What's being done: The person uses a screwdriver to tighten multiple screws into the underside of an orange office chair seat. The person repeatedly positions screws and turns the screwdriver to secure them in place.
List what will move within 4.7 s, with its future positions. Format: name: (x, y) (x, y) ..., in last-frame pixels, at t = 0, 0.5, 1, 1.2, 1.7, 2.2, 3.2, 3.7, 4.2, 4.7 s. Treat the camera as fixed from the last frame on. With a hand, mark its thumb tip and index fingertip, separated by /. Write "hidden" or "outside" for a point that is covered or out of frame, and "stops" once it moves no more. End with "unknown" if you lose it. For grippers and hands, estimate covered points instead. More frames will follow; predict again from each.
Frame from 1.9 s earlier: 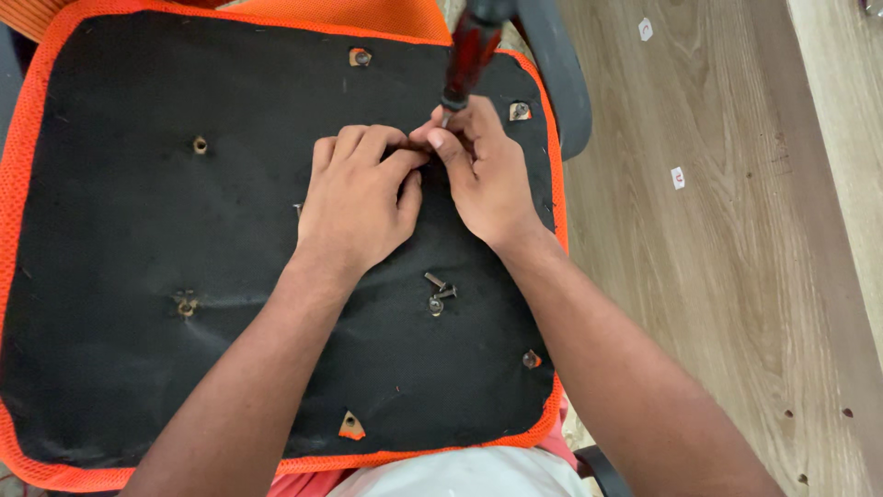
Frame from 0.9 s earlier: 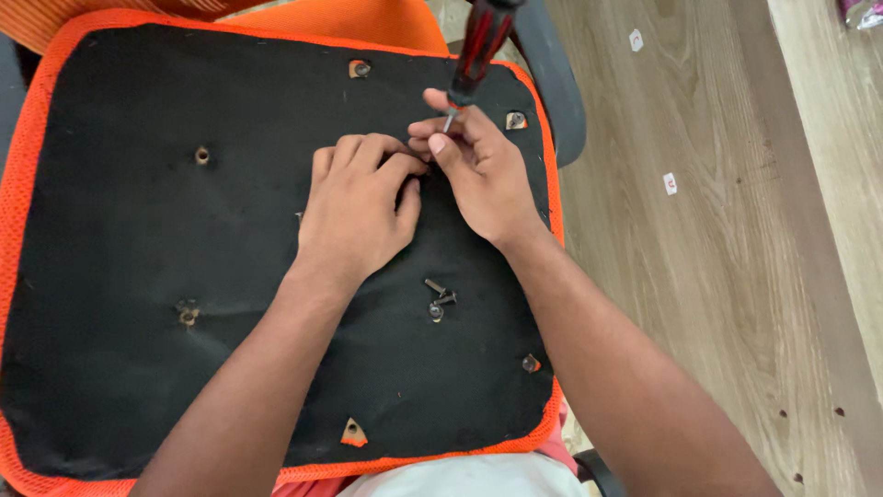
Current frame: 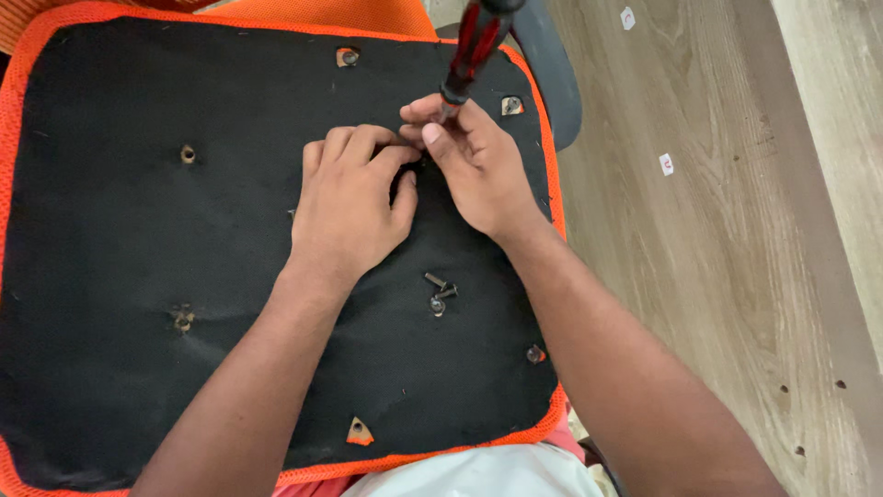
red and black screwdriver: (470, 58) (483, 57) (440, 51) (438, 58) (461, 51) (456, 45) (358, 56) (235, 46) (184, 55) (159, 64)
long dark screw: hidden hidden (383, 176) (383, 176) (388, 177) (381, 176) (367, 153) (360, 141) stops
short metal screw: hidden hidden (357, 212) (357, 212) (357, 212) (354, 199) (183, 130) (199, 140) (195, 140) hidden
left hand: (410, 178)/(414, 158) (393, 185)/(391, 163) (353, 204)/(330, 166) (381, 198)/(366, 165) (389, 199)/(379, 175) (388, 191)/(377, 173) (186, 138)/(172, 125) (201, 157)/(190, 146) (196, 159)/(185, 154) (193, 163)/(179, 163)
right hand: (431, 129)/(420, 114) (429, 126)/(425, 104) (421, 131)/(417, 113) (414, 135)/(428, 123) (419, 133)/(420, 114) (426, 133)/(423, 116) (310, 140)/(314, 122) (200, 92)/(193, 83) (177, 116)/(171, 95) (172, 125)/(146, 90)

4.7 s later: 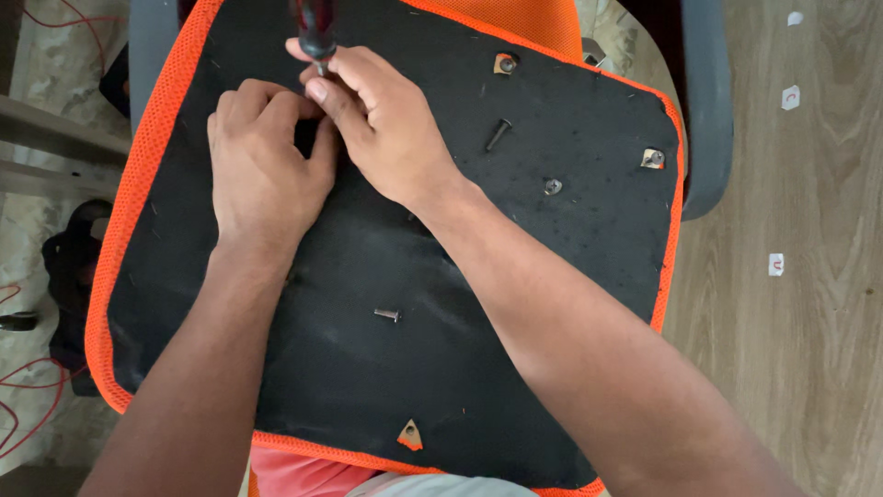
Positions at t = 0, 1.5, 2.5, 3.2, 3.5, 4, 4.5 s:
red and black screwdriver: (316, 25) (309, 21) (326, 24) (335, 25) (327, 25) (316, 29) (326, 23)
right hand: (315, 88)/(300, 51) (318, 78)/(307, 56) (316, 85)/(311, 62) (322, 83)/(332, 78) (321, 78)/(322, 62) (318, 90)/(328, 81) (318, 85)/(309, 50)

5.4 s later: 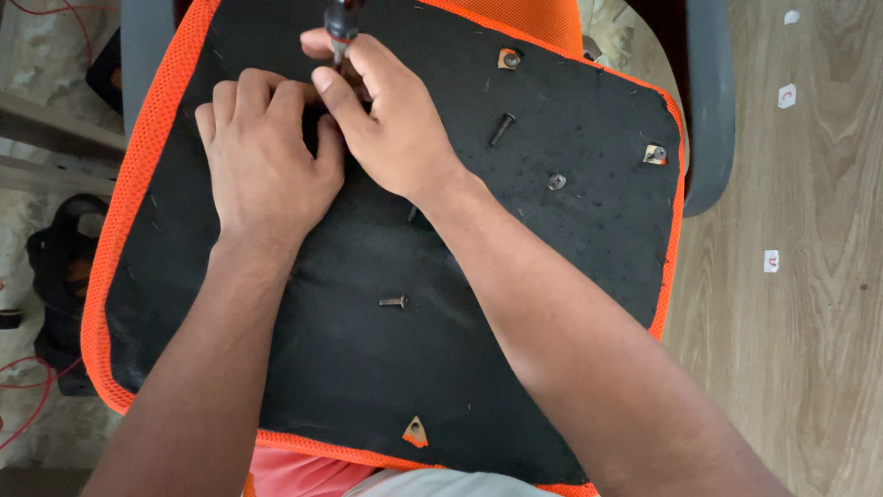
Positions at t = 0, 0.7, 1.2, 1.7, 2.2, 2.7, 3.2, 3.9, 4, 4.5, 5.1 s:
red and black screwdriver: (342, 18) (342, 19) (328, 14) (339, 16) (335, 18) (353, 20) (346, 23) (336, 27) (340, 21) (347, 23) (344, 36)
right hand: (316, 68)/(313, 42) (317, 82)/(314, 57) (321, 67)/(314, 45) (319, 67)/(327, 54) (318, 73)/(321, 52) (319, 78)/(321, 54) (328, 67)/(326, 46) (313, 78)/(313, 66) (322, 67)/(321, 48) (330, 69)/(325, 54) (324, 75)/(330, 68)

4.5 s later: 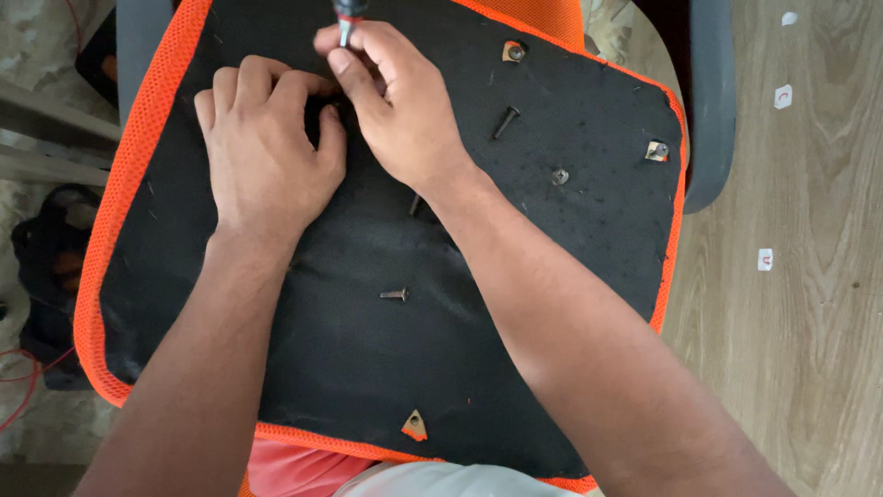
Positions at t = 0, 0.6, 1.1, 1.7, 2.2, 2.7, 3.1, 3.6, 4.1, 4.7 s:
red and black screwdriver: (349, 10) (346, 23) (479, 33) (628, 56) (707, 169) (711, 136) (669, 137) (625, 153) (609, 155) (619, 158)
left hand: (320, 116)/(319, 103) (316, 118)/(317, 101) (368, 191)/(345, 131) (448, 207)/(447, 171) (486, 220)/(491, 178) (483, 209)/(493, 173) (477, 202)/(494, 180) (450, 208)/(469, 199) (513, 281)/(523, 251) (502, 237)/(504, 222)
right hand: (331, 57)/(326, 42) (325, 64)/(331, 56) (393, 91)/(393, 86) (513, 116)/(507, 116) (578, 165)/(577, 154) (586, 135)/(581, 130) (581, 144)/(571, 144) (584, 148)/(568, 150) (576, 159)/(562, 165) (577, 159)/(576, 161)

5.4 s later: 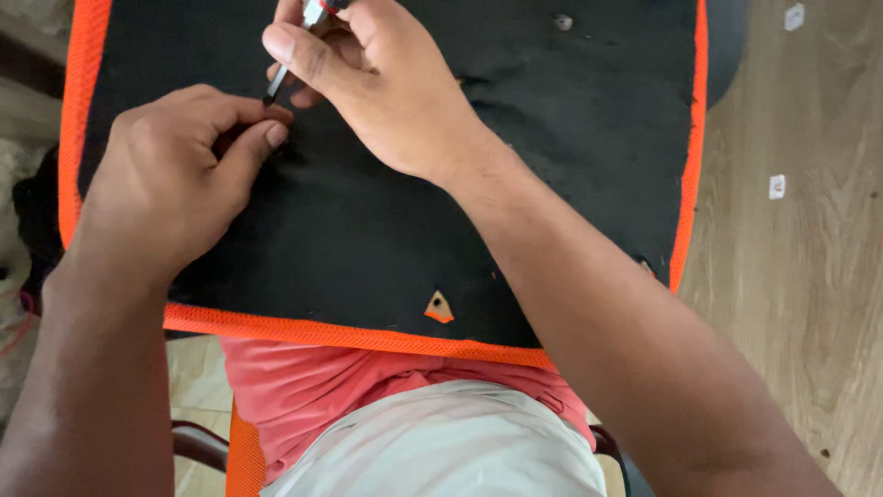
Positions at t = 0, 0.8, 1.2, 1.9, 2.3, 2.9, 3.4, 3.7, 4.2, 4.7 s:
red and black screwdriver: (315, 17) (335, 9) (320, 2) (259, 20) (259, 20) (269, 21) (278, 18) (292, 16) (278, 16) (201, 12)
left hand: (274, 132)/(271, 115) (272, 138)/(271, 130) (276, 135)/(247, 111) (286, 137)/(240, 103) (296, 155)/(258, 126) (297, 144)/(270, 126) (296, 137)/(269, 123) (295, 139)/(267, 125) (292, 142)/(263, 128) (289, 145)/(266, 127)
right hand: (285, 36)/(297, 37) (283, 51)/(289, 48) (269, 60)/(277, 61) (259, 87)/(249, 67) (266, 92)/(274, 82) (287, 101)/(271, 76) (271, 98)/(293, 91) (283, 100)/(265, 64) (251, 92)/(256, 65) (234, 103)/(261, 92)

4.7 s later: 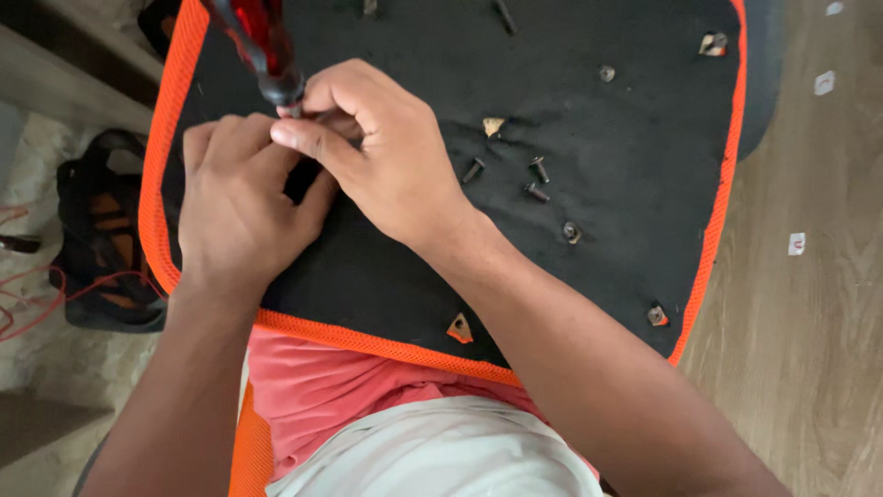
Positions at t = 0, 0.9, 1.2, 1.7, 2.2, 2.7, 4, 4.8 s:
red and black screwdriver: (265, 48) (229, 44) (216, 52) (230, 29) (292, 35) (252, 42) (245, 56) (263, 24)
left hand: (330, 168)/(310, 151) (329, 181)/(312, 156) (324, 181)/(305, 167) (301, 149)/(315, 139) (318, 66)/(307, 39) (323, 85)/(306, 71) (321, 100)/(308, 70) (320, 85)/(313, 52)
right hand: (285, 132)/(311, 122) (257, 133)/(269, 70) (206, 128)/(197, 83) (258, 112)/(258, 40) (230, 114)/(253, 56) (246, 132)/(238, 53) (243, 151)/(244, 92) (256, 128)/(246, 47)

